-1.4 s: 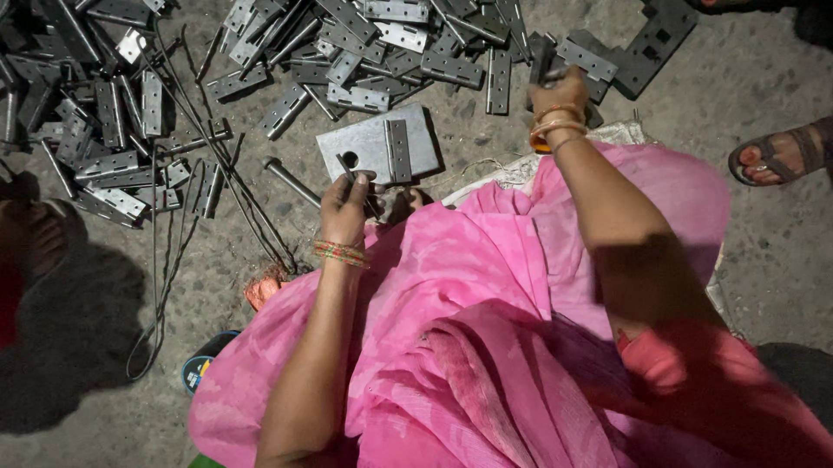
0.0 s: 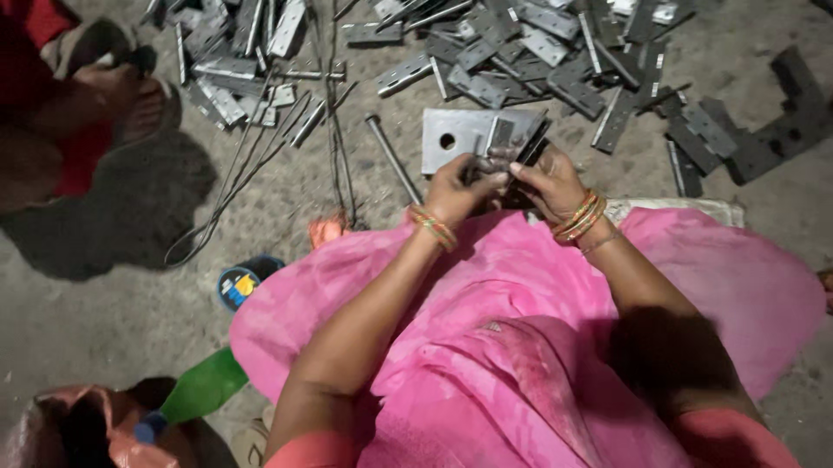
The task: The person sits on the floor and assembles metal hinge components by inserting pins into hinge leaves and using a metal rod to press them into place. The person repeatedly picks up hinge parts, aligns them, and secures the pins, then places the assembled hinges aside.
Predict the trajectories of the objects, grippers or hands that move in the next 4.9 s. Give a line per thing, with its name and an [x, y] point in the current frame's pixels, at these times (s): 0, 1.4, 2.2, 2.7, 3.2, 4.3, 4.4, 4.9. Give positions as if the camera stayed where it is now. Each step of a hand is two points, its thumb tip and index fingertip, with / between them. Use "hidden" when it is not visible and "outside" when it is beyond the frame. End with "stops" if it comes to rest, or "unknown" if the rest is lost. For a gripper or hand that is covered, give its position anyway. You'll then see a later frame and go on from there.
dark folded metal hinge: [530, 147] [435, 132] [363, 89] [82, 341] hidden hidden hidden hidden
thin hinge pin: hidden hidden hidden hidden hidden [498, 167] [495, 177] [517, 178]
left hand: [503, 178]/[494, 174] [417, 138]/[419, 139] [355, 111]/[357, 98] [102, 371]/[126, 356] [96, 405]/[107, 398] [490, 191]/[490, 170] [487, 200]/[484, 175] [500, 204]/[498, 191]
right hand: [514, 168]/[504, 149] [499, 146]/[500, 130] [607, 102]/[605, 94] unknown

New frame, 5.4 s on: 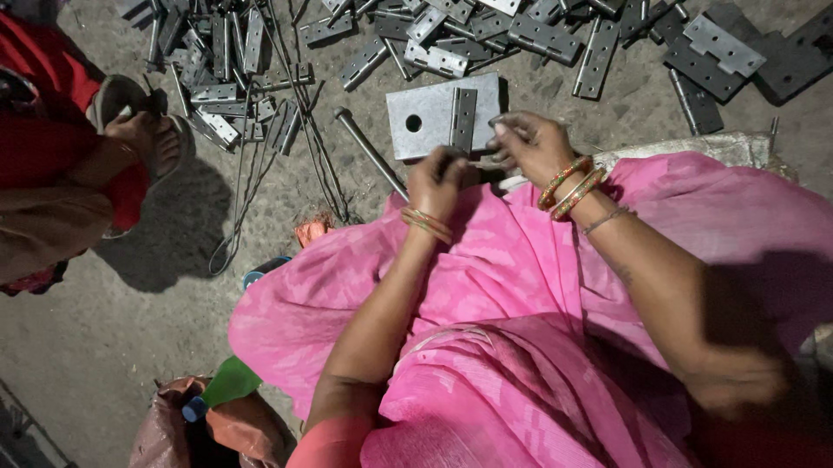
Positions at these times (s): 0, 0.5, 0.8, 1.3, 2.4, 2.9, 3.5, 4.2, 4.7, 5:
perforated steel hinge: [463, 120] [463, 120] [463, 120] [463, 120] [544, 87] [566, 81] [559, 88] [561, 85] [557, 91] [555, 91]
thin hinge pin: [476, 153] [436, 114] [446, 113] [453, 113] [457, 107] [512, 126] [516, 129] stops
left hand: [462, 163]/[461, 157] [449, 141]/[431, 142] [453, 133]/[440, 120] [469, 146]/[445, 128] [456, 129]/[465, 121] [500, 154]/[513, 135] [504, 156]/[519, 140] [501, 161]/[519, 151] stops
right hand: [500, 131]/[494, 127] [497, 140]/[492, 126] [496, 137]/[493, 123] [501, 132]/[504, 118] [529, 76]/[532, 76] [559, 55]/[557, 50] [551, 63]/[550, 58] stops

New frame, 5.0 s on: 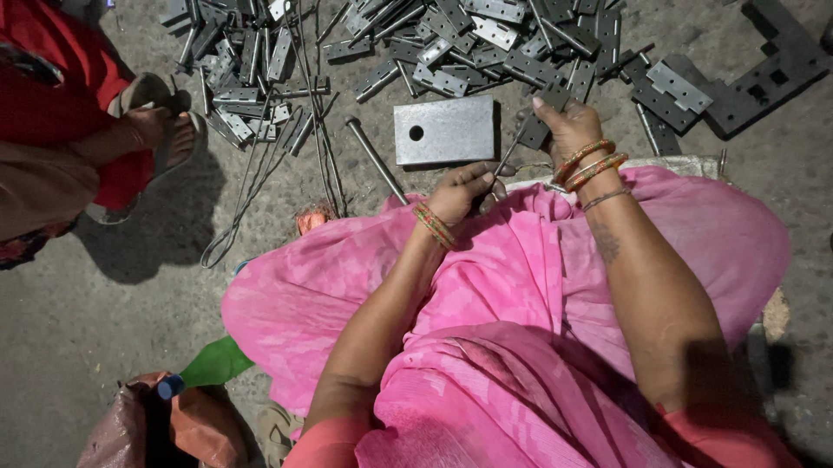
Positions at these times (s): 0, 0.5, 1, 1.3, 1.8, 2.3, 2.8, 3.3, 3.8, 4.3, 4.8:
perforated steel hinge: [541, 117] [537, 108] [501, 122] [503, 119] [508, 109] [507, 116] [501, 117] [501, 120] [495, 138] [508, 135] [504, 131]
thin hinge pin: [508, 155] [499, 137] [494, 137] [492, 137] [487, 137] [490, 140] [487, 140] hidden hidden hidden hidden
metal rod with bolt head: [377, 160] [377, 160] [377, 160] [377, 160] [361, 141] [360, 142] [324, 55] [454, 110] [462, 116] [485, 113] [419, 94]
left hand: [493, 177]/[510, 170] [481, 162]/[489, 138] [485, 142]/[491, 121] [486, 138]/[494, 112] [401, 162]/[390, 163] [381, 157]/[385, 164] [365, 110]/[371, 96] [452, 156]/[446, 132] [458, 160]/[449, 134] [466, 167]/[462, 140] [428, 141]/[422, 124]
right hand: [536, 101]/[537, 96] [529, 99]/[539, 90] [489, 131]/[483, 114] [495, 126]/[481, 114] [495, 114]/[486, 106] [495, 124]/[487, 116] [490, 126]/[483, 117] [491, 124]/[478, 115] [491, 141]/[488, 124] stops

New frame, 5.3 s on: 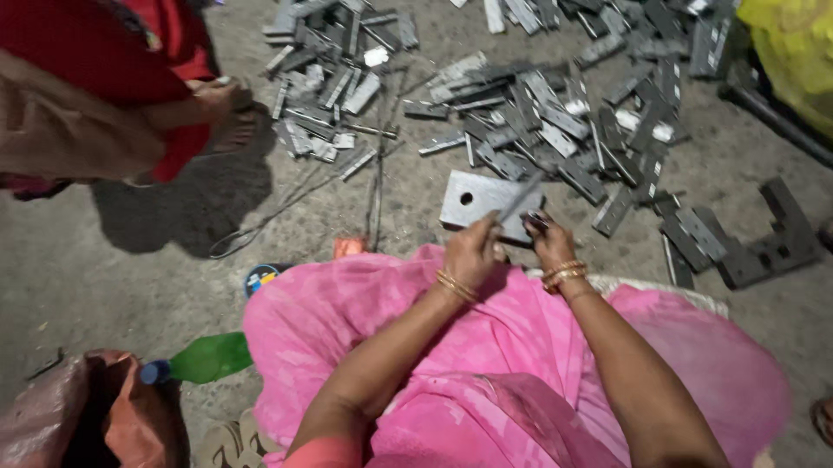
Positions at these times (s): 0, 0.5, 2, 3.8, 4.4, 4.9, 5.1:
perforated steel hinge: [536, 222] [542, 212] [518, 229] outside hidden hidden hidden
metal rod with bolt head: [518, 198] [489, 207] [431, 204] stops
left hand: [496, 232]/[497, 212] [477, 199]/[474, 189] [509, 243]/[513, 233] [476, 199]/[479, 197] [478, 209]/[478, 206] [485, 221]/[489, 217] [489, 221]/[493, 218]
right hand: [532, 224]/[525, 210] [533, 206]/[534, 202] [533, 224]/[522, 220] outside outside [796, 311]/[808, 291] [752, 249]/[756, 236]

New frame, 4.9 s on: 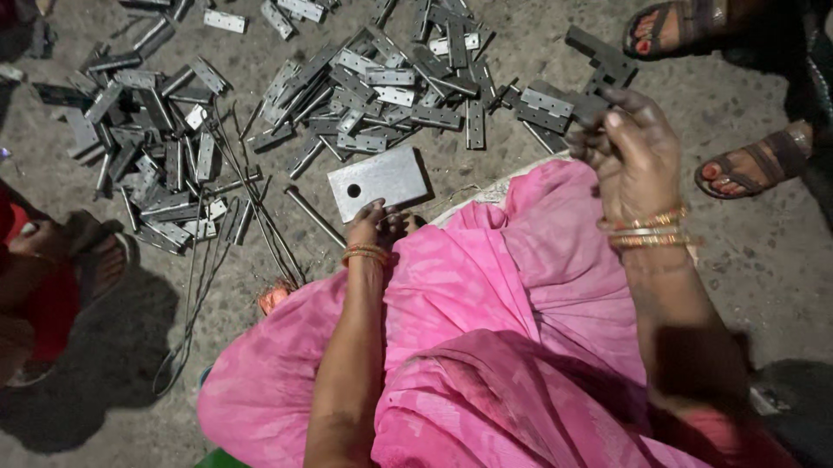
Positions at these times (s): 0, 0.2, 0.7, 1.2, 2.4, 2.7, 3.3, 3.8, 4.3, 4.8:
open shiny steel hinge: [544, 109] [544, 109] [544, 109] [537, 109] [401, 210] [389, 208] [383, 210] [386, 211] [381, 203] [373, 201]
notched steel hinge leaves: hidden hidden hidden hidden [525, 112] [525, 112] [525, 112] [524, 107] [477, 125] [405, 174]
left hand: [380, 202]/[382, 197] [384, 200]/[386, 196] [387, 207]/[391, 204] [388, 207]/[392, 204] [391, 201]/[397, 200] [384, 203]/[381, 197] [385, 208]/[376, 202] [391, 209]/[382, 203] [386, 194]/[376, 190] [375, 189]/[366, 188]
right hand: [614, 118]/[613, 98] [570, 93]/[567, 82] [590, 77]/[590, 71] [542, 130]/[550, 99] [414, 215]/[409, 201] [424, 195]/[421, 181] [531, 124]/[542, 105] [531, 113]/[538, 103] [484, 118]/[486, 109] [413, 164]/[408, 150]

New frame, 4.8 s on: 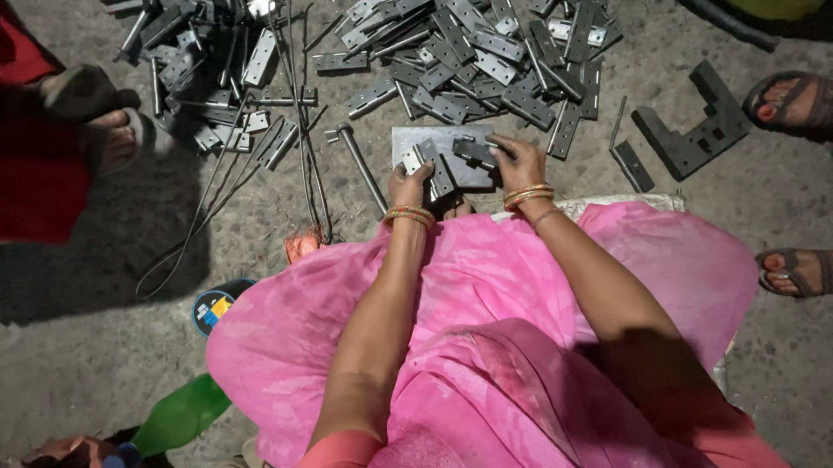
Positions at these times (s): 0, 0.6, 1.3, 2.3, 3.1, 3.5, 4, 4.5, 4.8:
open shiny steel hinge: [431, 170] [431, 164] [509, 187] hidden hidden hidden hidden hidden hidden
dark folded metal hinge: [633, 166] [633, 166] [633, 166] [633, 166] [626, 151] [618, 146] [608, 119] [496, 164] [501, 168]
left hand: [432, 156]/[420, 149] [431, 159]/[424, 150] [461, 166]/[473, 174] [418, 149]/[426, 155] [436, 155]/[439, 162] [448, 154]/[453, 159] [474, 159]/[466, 148] [498, 193]/[487, 160] [492, 198]/[495, 173]
right hand: [484, 145]/[485, 128] [456, 162]/[469, 144] [508, 209]/[511, 197] outside [619, 151]/[629, 144] [621, 153]/[641, 136] [596, 105]/[611, 98] [496, 159]/[503, 149] [504, 173]/[505, 152]

